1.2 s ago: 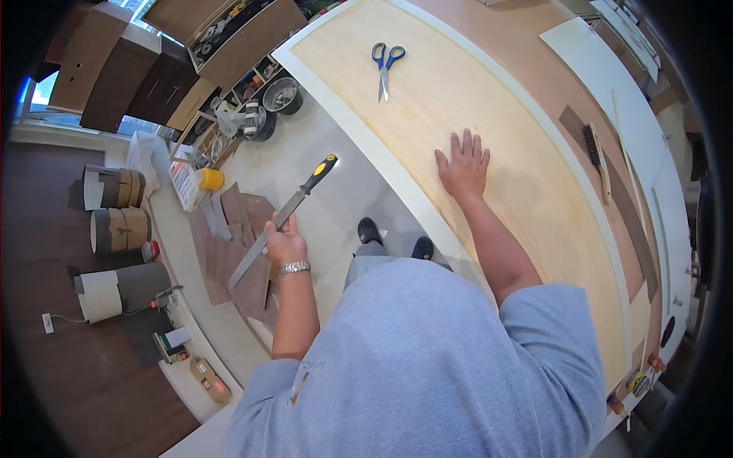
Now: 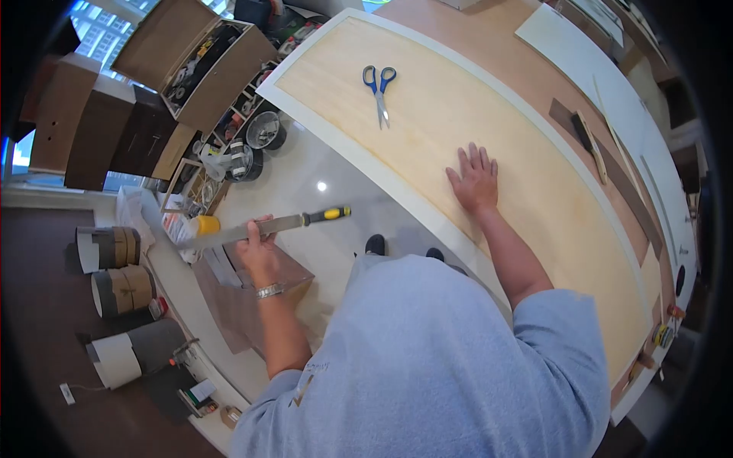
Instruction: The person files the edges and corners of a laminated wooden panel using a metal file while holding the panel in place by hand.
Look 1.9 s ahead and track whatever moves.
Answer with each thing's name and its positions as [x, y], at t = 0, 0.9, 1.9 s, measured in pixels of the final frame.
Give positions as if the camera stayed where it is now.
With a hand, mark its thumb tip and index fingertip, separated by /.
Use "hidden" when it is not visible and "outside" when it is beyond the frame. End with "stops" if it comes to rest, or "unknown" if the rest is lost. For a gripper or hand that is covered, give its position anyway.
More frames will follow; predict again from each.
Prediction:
metal file with black and yellow handle: [273, 226] [292, 212] [355, 177]
left hand: [251, 223]/[251, 218] [295, 212]/[297, 216] [351, 194]/[356, 176]
right hand: [450, 171]/[462, 150] [372, 193]/[384, 167] [451, 171]/[474, 160]

